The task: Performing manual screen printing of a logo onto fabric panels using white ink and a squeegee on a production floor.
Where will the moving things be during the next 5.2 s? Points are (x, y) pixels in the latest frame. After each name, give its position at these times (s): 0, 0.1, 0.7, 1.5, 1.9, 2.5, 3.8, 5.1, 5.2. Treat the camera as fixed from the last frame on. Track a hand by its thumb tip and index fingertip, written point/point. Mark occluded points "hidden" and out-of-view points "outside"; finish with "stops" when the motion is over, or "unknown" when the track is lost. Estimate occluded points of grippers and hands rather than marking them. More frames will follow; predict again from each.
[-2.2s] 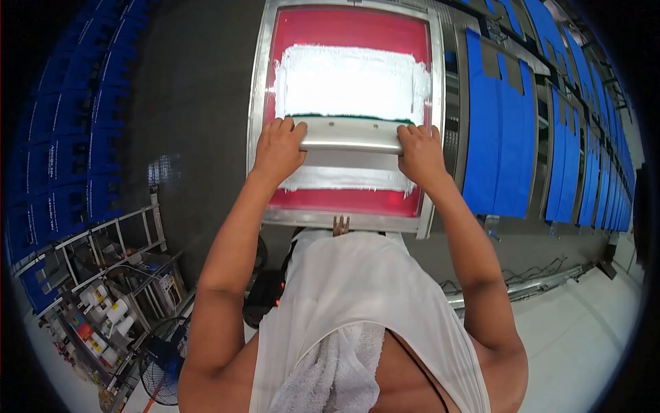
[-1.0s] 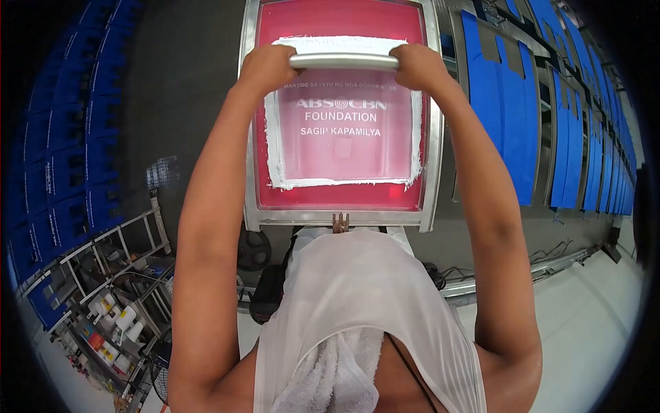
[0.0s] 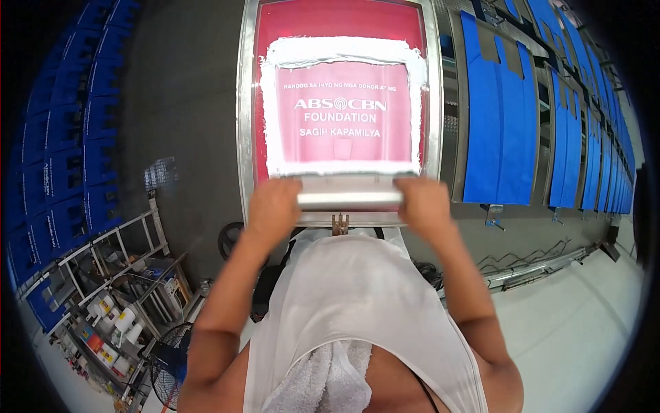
metal-handled squeegee: (349, 194) (348, 192) (326, 20) (334, 102) (346, 192) (352, 150) (507, 158) stops
aluminium printing screen with red mesh: (341, 105) (341, 105) (341, 105) (335, 109) (339, 103) (347, 100) (499, 133) (496, 125) (496, 125)
left hand: (291, 193)/(298, 178) (296, 201)/(302, 187) (284, 87)/(260, 57) (350, 231)/(348, 249) (344, 223)/(339, 234) (239, 160)/(232, 153) (440, 157)/(424, 147) (185, 375)/(175, 384) (177, 382)/(167, 391)
right hand: (407, 193)/(396, 176) (399, 197)/(393, 185) (406, 30)/(392, 16) (386, 112)/(367, 95) (387, 200)/(380, 179) (414, 155)/(414, 141) (542, 174)/(541, 165) stops

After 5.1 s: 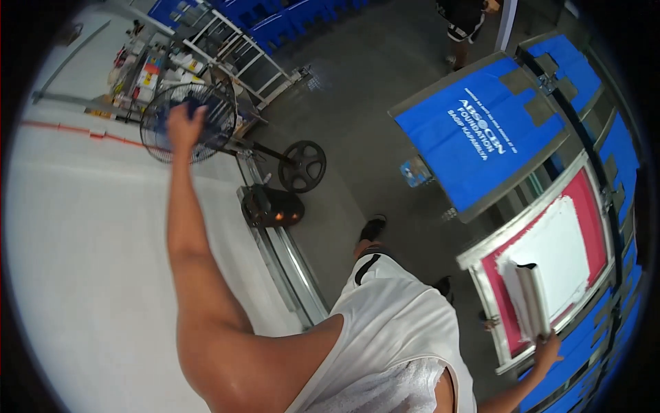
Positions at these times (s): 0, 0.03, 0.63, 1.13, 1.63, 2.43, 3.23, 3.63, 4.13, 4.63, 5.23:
metal-handled squeegee: (533, 301) (535, 304) (530, 322) (529, 318) (525, 301) (539, 302) (512, 318) (531, 294) (517, 312) (573, 254) (570, 251)
left hand: (208, 105)/(190, 103) (192, 105)/(175, 101) (158, 98)/(146, 104) (158, 98)/(144, 99) (429, 223)/(439, 204) (530, 269)/(538, 267) (496, 292)/(509, 287) (515, 267)/(526, 264) (500, 281)/(514, 274) (562, 234)/(564, 222) (559, 230)/(563, 220)
right hand: (540, 338)/(551, 328) (541, 339)/(551, 330) (533, 353)/(540, 349) (532, 352)/(540, 347) (530, 339)/(542, 333) (541, 341)/(548, 328) (517, 353)/(523, 341) (532, 329)/(540, 320) (524, 345)/(530, 332) (575, 293)/(577, 282) (574, 287)/(577, 276)

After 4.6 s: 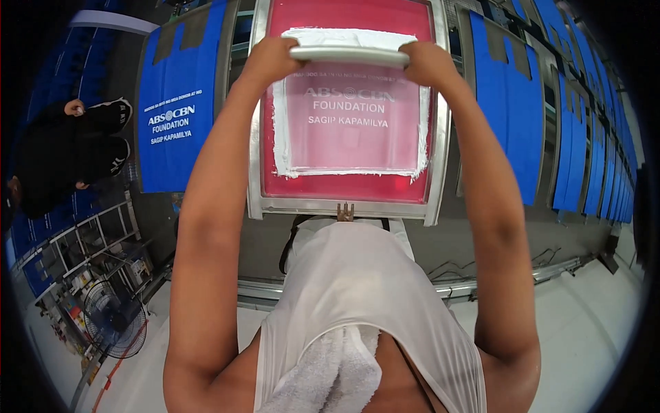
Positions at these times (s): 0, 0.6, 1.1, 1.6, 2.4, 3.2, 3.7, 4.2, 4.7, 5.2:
metal-handled squeegee: (350, 57) (349, 57) (343, 20) (338, 67) (359, 148) (514, 167) (512, 159) (508, 158) (503, 189) (521, 106)
aluminium printing screen with red mesh: (351, 97) (351, 97) (351, 97) (345, 100) (366, 101) (515, 137) (505, 136) (503, 134) stops
left hand: (305, 68)/(297, 57) (304, 68)/(299, 55) (343, 227)/(333, 235) (352, 229)/(349, 242) (290, 186)/(281, 188) (447, 160)/(434, 150) (443, 163)/(433, 156) (444, 158)/(428, 148) (498, 196)/(497, 174) (493, 111)/(498, 100)
right hand: (413, 74)/(404, 63) (407, 71)/(400, 58) (407, 28)/(398, 17) (391, 76)/(374, 57) (422, 158)/(426, 137) (551, 184)/(550, 173) (547, 176)/(546, 166) (543, 175)/(541, 163) (541, 203)/(540, 190) (543, 127)/(540, 117)

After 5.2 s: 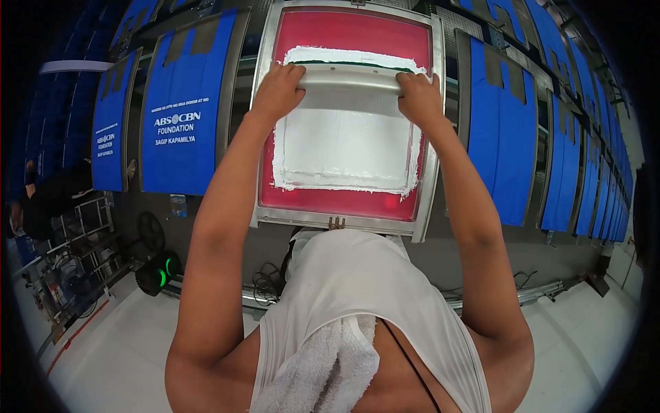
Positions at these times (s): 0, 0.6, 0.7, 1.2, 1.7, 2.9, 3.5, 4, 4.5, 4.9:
metal-handled squeegee: (351, 78) (346, 203) (345, 211) (352, 95) (351, 94) (345, 44) (336, 101) (336, 181) (349, 177) (350, 184)
left hand: (300, 95)/(303, 81) (295, 214)/(300, 198) (296, 214)/(302, 198) (303, 105)/(301, 94) (303, 103)/(304, 89) (318, 206)/(310, 210) (343, 240)/(340, 255) (345, 228)/(342, 242) (136, 231)/(123, 228) (94, 301)/(80, 294)
right hand: (410, 98)/(402, 86) (402, 221)/(394, 203) (400, 221)/(393, 203) (410, 113)/(405, 102) (406, 109)/(399, 97) (413, 53)/(401, 40) (384, 113)/(368, 93) (384, 195)/(377, 180) (406, 197)/(416, 180) (410, 196)/(409, 183)

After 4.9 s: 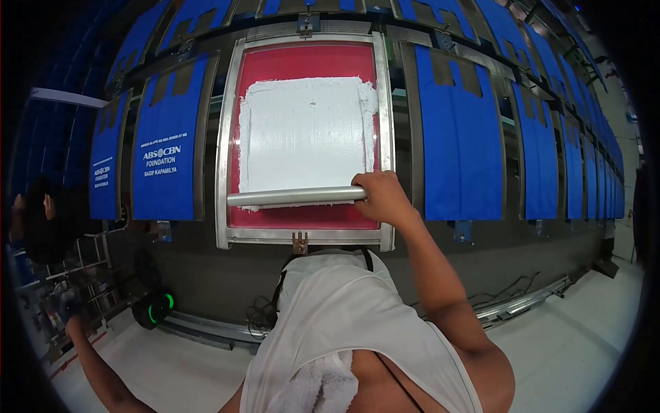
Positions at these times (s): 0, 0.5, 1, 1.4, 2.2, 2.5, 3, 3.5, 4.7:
metal-handled squeegee: (304, 196) (305, 181) (353, 174) (470, 184) (468, 179) (469, 179) (484, 196) (470, 164) (476, 220)
aluminium printing screen with red mesh: (306, 136) (306, 136) (346, 131) (454, 148) (452, 157) (456, 153) stops
left hand: (86, 313)/(74, 305) (198, 186)/(194, 185) (241, 175)/(236, 167) (394, 178)/(381, 170) (398, 176)/(384, 170) (403, 177)/(385, 168) (455, 192)/(457, 184) (436, 171)/(440, 159) (441, 229)/(448, 210)
right hand: (363, 201)/(359, 189) (362, 182)/(369, 169) (417, 181)/(420, 171) (511, 193)/(510, 183) (507, 185)/(505, 177) (507, 188)/(505, 179) (513, 204)/(508, 194) (500, 175)/(495, 163) (505, 221)/(499, 209)

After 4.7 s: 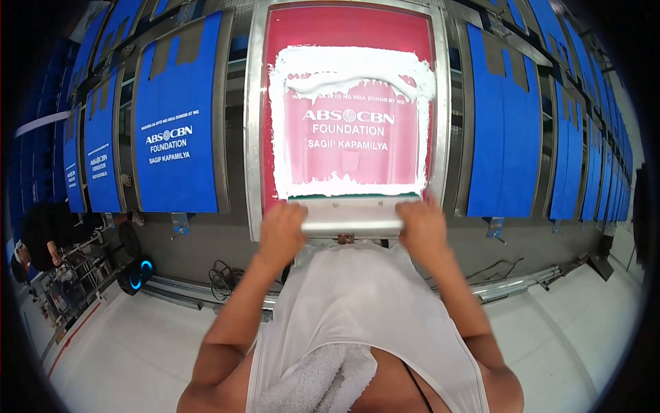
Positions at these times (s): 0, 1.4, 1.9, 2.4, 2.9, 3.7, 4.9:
metal-handled squeegee: (352, 215) (338, 31) (331, 35) (344, 212) (348, 167) (490, 178) (495, 189)
aluminium printing screen with red mesh: (351, 116) (351, 116) (347, 123) (342, 118) (343, 121) (478, 137) (485, 134)
left hand: (299, 222)/(304, 202) (285, 87)/(262, 70) (350, 248)/(350, 251) (349, 244)/(346, 256) (331, 232)/(321, 238) (408, 180)/(391, 167) (468, 193)/(456, 171)
right hand: (411, 218)/(401, 201) (416, 39)/(407, 26) (379, 44)/(365, 30) (382, 217)/(370, 203) (415, 178)/(414, 163) (533, 192)/(532, 179) (531, 200)/(532, 184)

